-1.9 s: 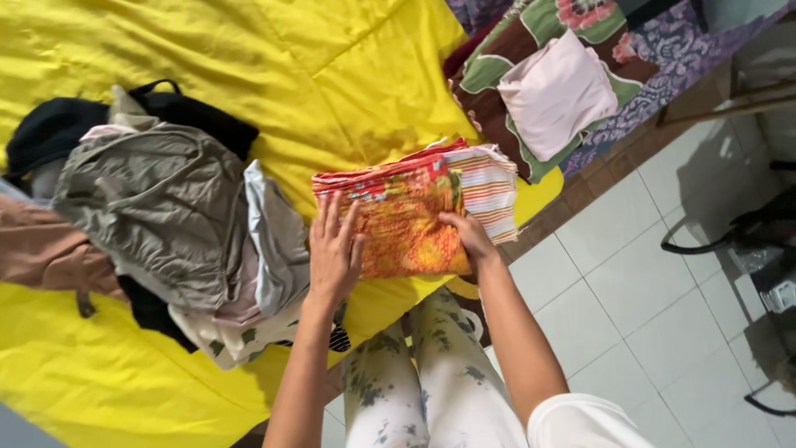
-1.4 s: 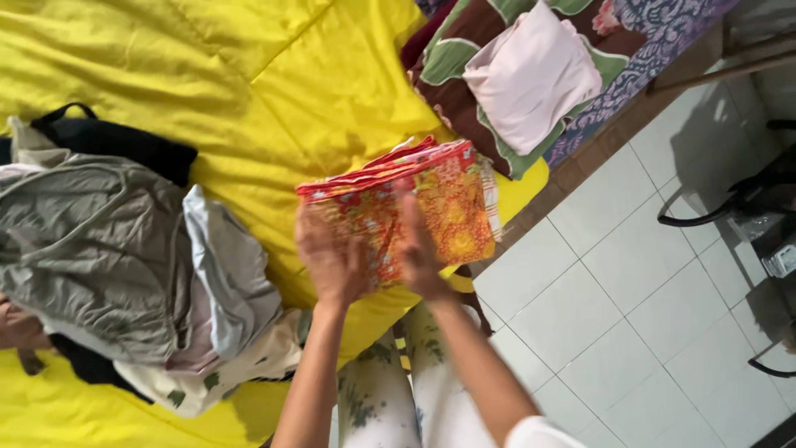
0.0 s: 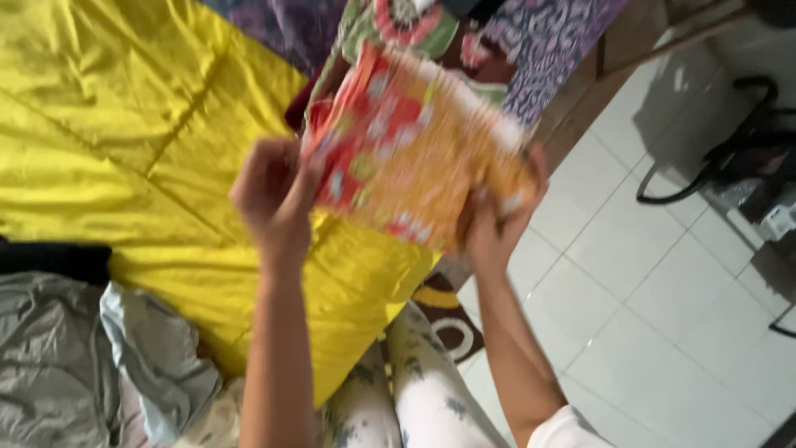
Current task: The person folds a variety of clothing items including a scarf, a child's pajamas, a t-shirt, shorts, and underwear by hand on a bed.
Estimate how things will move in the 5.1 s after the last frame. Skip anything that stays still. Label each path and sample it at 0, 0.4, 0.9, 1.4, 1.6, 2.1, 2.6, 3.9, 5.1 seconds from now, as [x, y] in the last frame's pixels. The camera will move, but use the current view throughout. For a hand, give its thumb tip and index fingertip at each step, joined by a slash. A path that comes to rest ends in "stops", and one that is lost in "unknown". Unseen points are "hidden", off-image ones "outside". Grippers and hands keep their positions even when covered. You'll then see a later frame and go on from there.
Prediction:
orange and red floral cloth: [417, 156] [388, 73] [336, 100] stops
cream pajama top with green print: hidden hidden hidden hidden hidden hidden hidden [128, 315] [166, 254]
cream pajama pants with green print: [218, 417] [218, 417] [218, 417] [218, 417] [207, 382] [223, 361] [56, 327] outside outside
gray-green underwear: [52, 361] [52, 361] [52, 361] [52, 361] [22, 337] [79, 153] hidden hidden hidden
light blue underwear: [155, 361] [155, 361] [155, 361] [155, 361] [92, 333] [171, 355] stops
lavender underwear: hidden hidden hidden hidden hidden [101, 298] outside outside outside
left hand: [309, 165]/[296, 163] [418, 126]/[404, 67] [279, 247]/[241, 220] [138, 433]/[105, 446] [148, 437]/[127, 440] [163, 402]/[136, 420] [26, 354]/[27, 322] outside [148, 433]/[135, 427]
right hand: [483, 192]/[532, 159] [439, 102]/[474, 73] [414, 132]/[472, 111] [138, 447]/[99, 436] [147, 335]/[129, 330] [203, 325]/[213, 287] outside [135, 271]/[128, 274] [164, 234]/[175, 234]

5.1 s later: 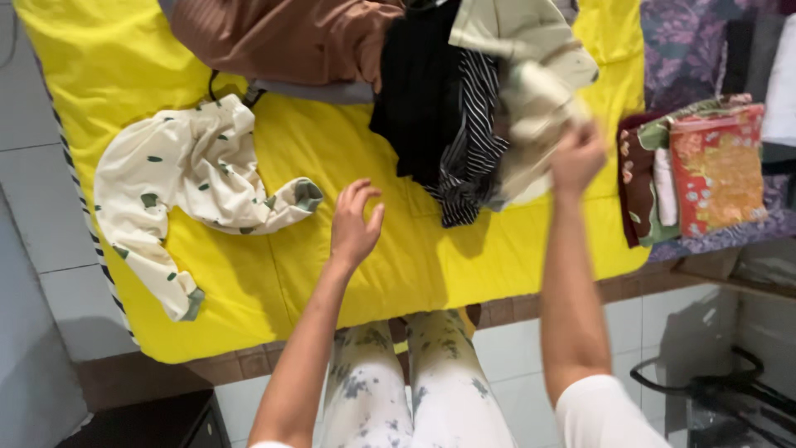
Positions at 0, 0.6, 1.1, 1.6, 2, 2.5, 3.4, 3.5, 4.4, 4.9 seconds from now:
cream pajama top with green print: [541, 131] [449, 202] [424, 222] [479, 106] [402, 222] [357, 82] [320, 221] [324, 219] [341, 222] [331, 230]
left hand: [381, 207]/[376, 195] [400, 206]/[398, 199] [406, 176]/[399, 140] outside [313, 229]/[300, 224] [79, 191]/[37, 150] [236, 260]/[231, 246] [255, 253]/[252, 251] [275, 291]/[266, 289] [266, 286]/[258, 284]
right hand: [575, 124]/[573, 129] [495, 221]/[486, 222] [479, 213]/[492, 210] [656, 132]/[646, 137] [498, 241]/[499, 241] [578, 160]/[589, 169] [428, 210]/[428, 209] [426, 200]/[432, 196] [303, 247]/[304, 245] [332, 143]/[334, 143]

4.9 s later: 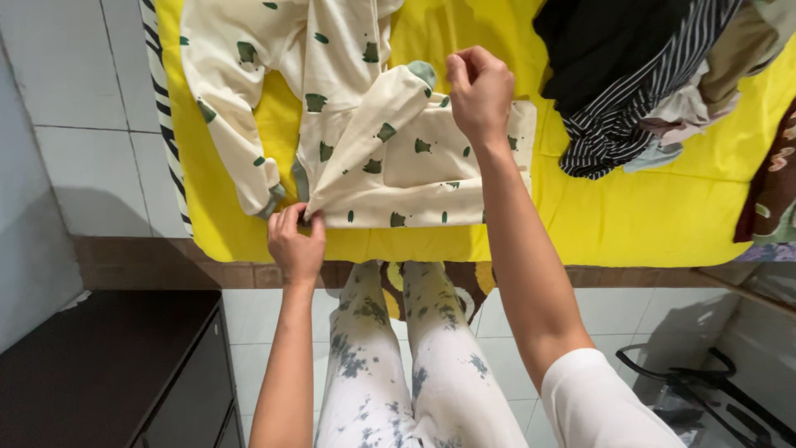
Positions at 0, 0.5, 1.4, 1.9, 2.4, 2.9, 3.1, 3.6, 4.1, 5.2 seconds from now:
cream pajama top with green print: [410, 164] [420, 157] [441, 168] [418, 185] [421, 195] [441, 196] [437, 193] [439, 192] [457, 184] [457, 184]
cream pajama pants with green print: [243, 50] [243, 50] [243, 50] [243, 50] [243, 50] [243, 50] [243, 50] [243, 50] [316, 53] outside
left hand: [315, 212]/[307, 207] [316, 216]/[314, 212] [300, 177]/[294, 168] [308, 177]/[296, 175] [335, 192]/[309, 141] [357, 199]/[379, 207] [373, 222]/[374, 197] [342, 169]/[334, 162] [248, 100]/[238, 89] [551, 88]/[615, 30]
right hand: [447, 56]/[447, 57] [498, 181]/[506, 177] [537, 144]/[542, 147] [468, 142]/[468, 127] [349, 85]/[353, 67] [415, 257]/[411, 229] [476, 198]/[487, 188] [442, 203]/[447, 171] [441, 130]/[440, 106] [601, 61]/outside

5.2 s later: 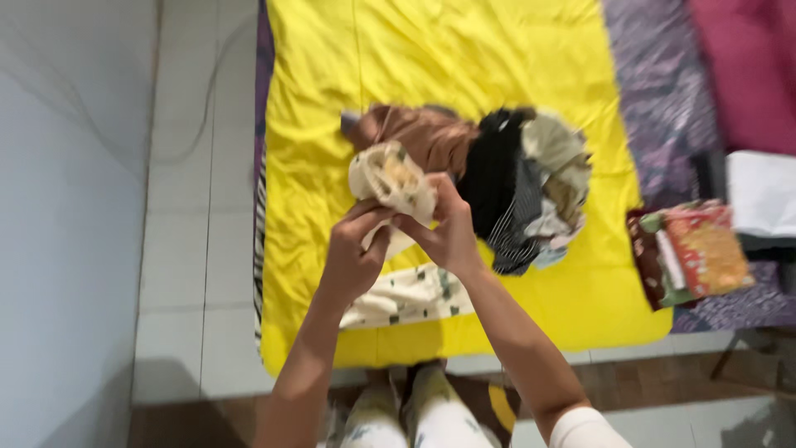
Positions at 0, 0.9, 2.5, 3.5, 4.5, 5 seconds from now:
cream pajama pants with green print: [392, 184] [524, 252] [498, 205] [369, 256] [400, 282] [396, 303]
left hand: [388, 224]/[394, 206] [497, 207]/[497, 186] [540, 165]/[540, 113] [327, 284]/[333, 266] [318, 305]/[308, 294] [327, 312]/[306, 307]
right hand: [399, 214]/[412, 192] [561, 190]/[561, 188] [485, 258]/[418, 249] [350, 288]/[342, 263] [481, 263]/[482, 255] [470, 284]/[482, 274]

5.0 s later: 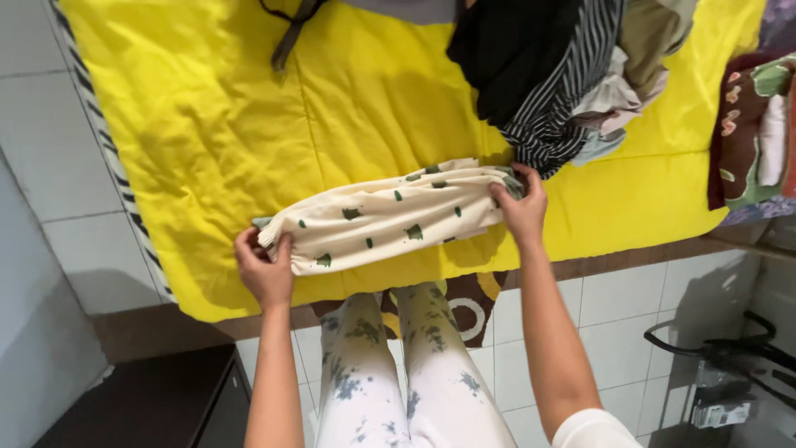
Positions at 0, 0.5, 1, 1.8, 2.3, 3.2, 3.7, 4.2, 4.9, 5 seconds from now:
cream pajama top with green print: [454, 168] [454, 168] [454, 168] [470, 176] [473, 204] [423, 220] [427, 236] [681, 215] [717, 180] [717, 180]
cream pajama pants with green print: [386, 218] [370, 224] [372, 225] [374, 224] [369, 232] [471, 206] [459, 218] hidden hidden hidden
left hand: [289, 234]/[257, 229] [298, 246]/[255, 239] [306, 253]/[277, 230] [402, 244]/[403, 214] [318, 257]/[263, 246] [442, 241]/[449, 207] [422, 244]/[398, 209] [644, 205]/[641, 191] outside [685, 22]/[685, 19]
right hand: [492, 184]/[510, 167] [426, 225]/[451, 195] [352, 275]/[363, 232] [463, 206]/[484, 180] [413, 251]/[427, 210] [484, 222]/[489, 196] [451, 242]/[453, 227] [723, 201]/[751, 166] [741, 91]/[773, 60] [723, 78]/[778, 33]

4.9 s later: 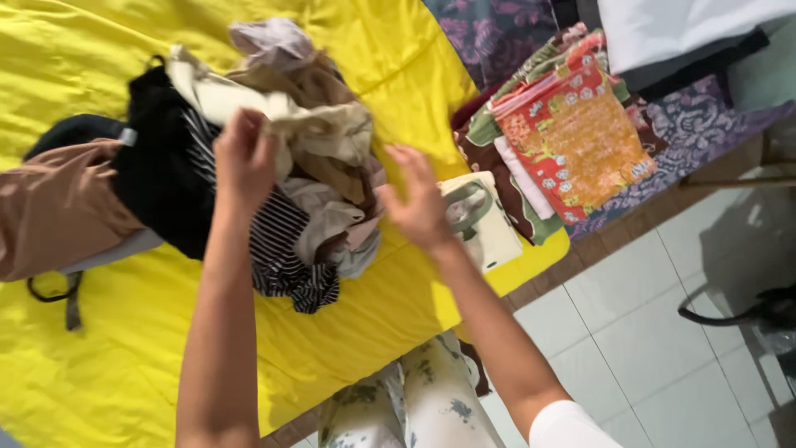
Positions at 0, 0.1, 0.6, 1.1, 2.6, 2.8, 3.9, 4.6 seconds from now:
beige tank top: [267, 112] [256, 136] [256, 337] [253, 362] [190, 378] [194, 370] [259, 372] [234, 343]
left hand: [271, 130]/[265, 126] [275, 179]/[271, 179] [185, 407]/[173, 408] [280, 366]/[279, 358] [152, 441]/[156, 396] outside/[167, 406] [150, 446]/[154, 416] [129, 436]/[126, 426]
right hand: [386, 184]/[392, 149] [340, 199]/[348, 149] [269, 435]/[269, 422] [279, 321]/[287, 312] [235, 416]/[211, 404] [203, 408]/[184, 390] [276, 337]/[266, 327] [325, 318]/[319, 300]

